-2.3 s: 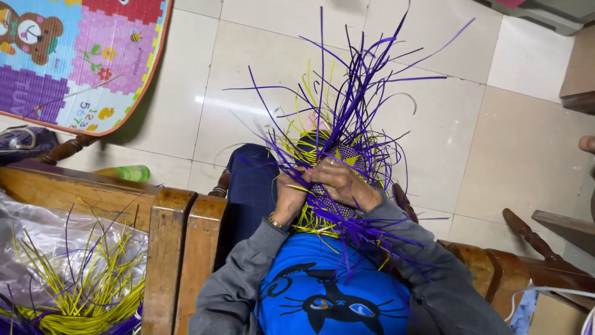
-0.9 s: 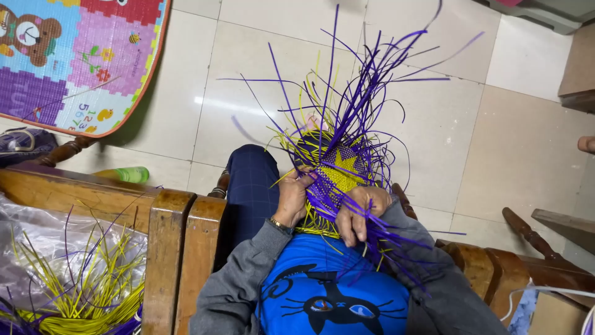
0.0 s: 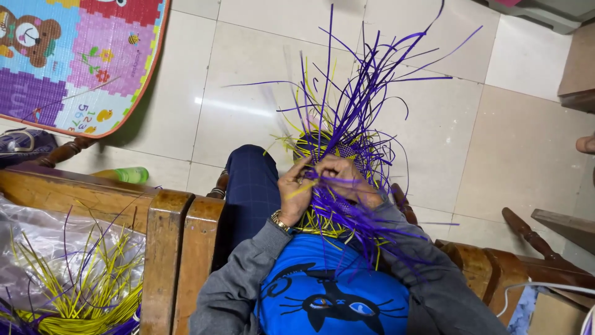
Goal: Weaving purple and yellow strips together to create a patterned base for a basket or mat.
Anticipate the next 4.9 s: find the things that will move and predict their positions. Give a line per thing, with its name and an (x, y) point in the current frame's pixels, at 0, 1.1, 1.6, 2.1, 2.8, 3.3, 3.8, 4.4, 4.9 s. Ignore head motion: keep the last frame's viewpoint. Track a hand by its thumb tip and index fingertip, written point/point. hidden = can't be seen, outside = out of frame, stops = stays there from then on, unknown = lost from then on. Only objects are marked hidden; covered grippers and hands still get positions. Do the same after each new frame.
left hand: (311, 170)/(312, 161) (297, 183)/(300, 181) (304, 178)/(309, 178) (305, 179)/(311, 178) (310, 175)/(313, 175) (310, 170)/(312, 175) (313, 172)/(318, 174) (314, 172)/(318, 176) (308, 170)/(312, 169)
right hand: (311, 177)/(312, 176) (295, 179)/(296, 176) (308, 174)/(306, 174) (312, 179)/(305, 178) (311, 173)/(310, 173) (315, 171)/(313, 173) (317, 172)/(312, 174) (312, 174)/(316, 172) (319, 169)/(317, 168)

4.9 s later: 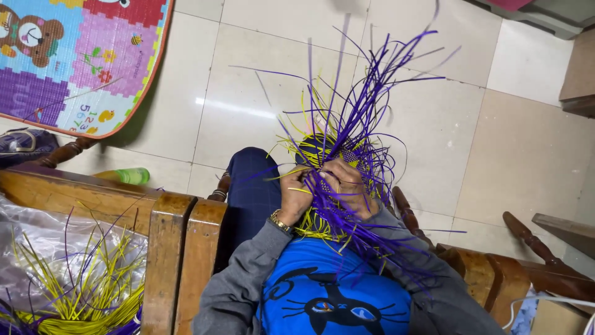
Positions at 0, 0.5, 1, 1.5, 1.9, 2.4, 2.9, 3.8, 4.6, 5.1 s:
left hand: (312, 172)/(316, 171) (314, 174)/(316, 171) (318, 174)/(322, 175) (314, 174)/(318, 172) (316, 173)/(315, 179) (317, 172)/(313, 169) (319, 169)/(317, 169) (314, 169)/(311, 173) (298, 181)/(303, 183) (298, 180)/(303, 182)
right hand: (323, 171)/(321, 171) (322, 174)/(319, 174) (325, 179)/(323, 179) (320, 175)/(319, 175) (319, 218)/(322, 230) (322, 172)/(317, 169) (318, 169)/(313, 165) (287, 225)/(286, 218) (328, 183)/(325, 180) (374, 167)/(374, 170)

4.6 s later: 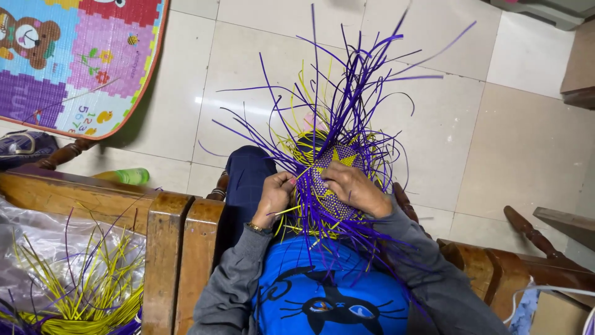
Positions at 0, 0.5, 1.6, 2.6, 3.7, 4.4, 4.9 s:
left hand: (296, 180)/(301, 182) (295, 179)/(301, 181) (303, 182)/(310, 184) (302, 175)/(303, 177) (308, 172)/(308, 172) stops
right hand: (326, 181)/(322, 178) (372, 165)/(372, 168) (308, 179)/(309, 177) (307, 171)/(306, 172) (309, 166)/(305, 167) (311, 170)/(308, 170) (313, 174)/(310, 174)

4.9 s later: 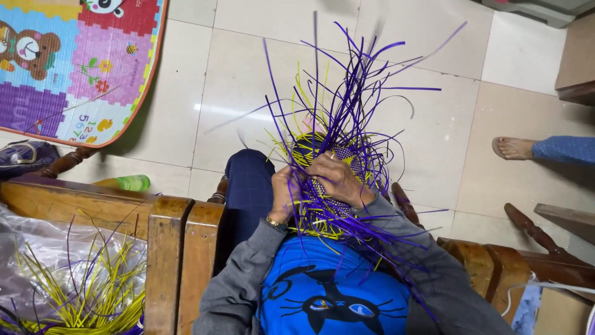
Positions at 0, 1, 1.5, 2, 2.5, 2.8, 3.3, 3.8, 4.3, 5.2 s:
purple and yellow woven basket base: (335, 176) (333, 172) (345, 178) (345, 185) (343, 184) (345, 185) (343, 184) (341, 178) (339, 175) (335, 177)
left hand: (305, 169)/(306, 173) (302, 173)/(301, 173) (310, 174)/(311, 180) (296, 168)/(306, 175) (306, 174)/(307, 180) (314, 177)/(312, 176) (311, 181)/(309, 181) (308, 178)/(308, 181) (309, 176)/(308, 178) (300, 168)/(304, 174)
right hand: (311, 174)/(307, 174) (309, 178)/(305, 180) (316, 193)/(309, 203) (322, 228)/(319, 235) (302, 244)/(307, 238) (304, 239)/(310, 237) (304, 237)/(315, 237) (305, 244)/(317, 236) (327, 246)/(327, 238) (347, 212)/(347, 214)

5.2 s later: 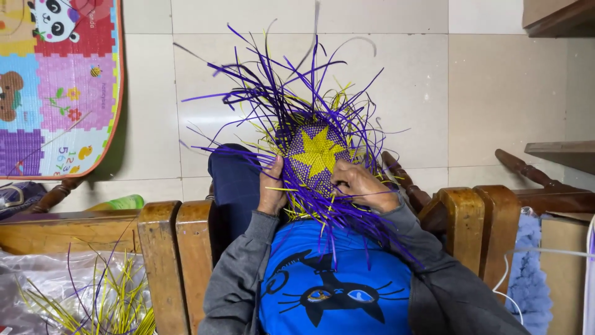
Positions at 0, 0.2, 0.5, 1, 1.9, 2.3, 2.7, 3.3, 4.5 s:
left hand: (281, 155)/(286, 160) (287, 157)/(288, 161) (288, 160)/(288, 163) (282, 158)/(285, 162) (282, 157)/(286, 160) (283, 156)/(287, 160) (281, 158)/(284, 161) (292, 160)/(292, 162) (302, 157)/(300, 157)
right hand: (334, 187)/(334, 189) (334, 191)/(335, 190) (333, 188)/(333, 186) (352, 167)/(353, 146) (349, 180)/(344, 171) (348, 189)/(340, 179) (347, 151)/(340, 135) (337, 157)/(330, 142) (303, 168)/(299, 154)

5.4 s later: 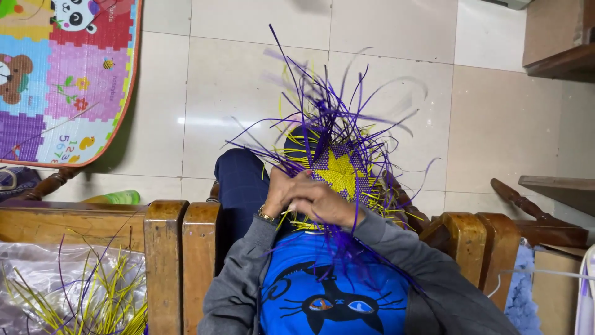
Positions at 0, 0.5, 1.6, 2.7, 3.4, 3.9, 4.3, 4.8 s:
left hand: (312, 168)/(306, 173) (305, 169)/(306, 174) (294, 182)/(299, 181) (301, 177)/(302, 178) (301, 177)/(304, 177) (306, 173)/(310, 174) stops
right hand: (290, 202)/(286, 199) (316, 176)/(315, 164) (303, 182)/(297, 176) (301, 171)/(302, 173) (302, 172)/(299, 169) (310, 177)/(308, 173) (304, 175)/(298, 171) (315, 187)/(310, 183)

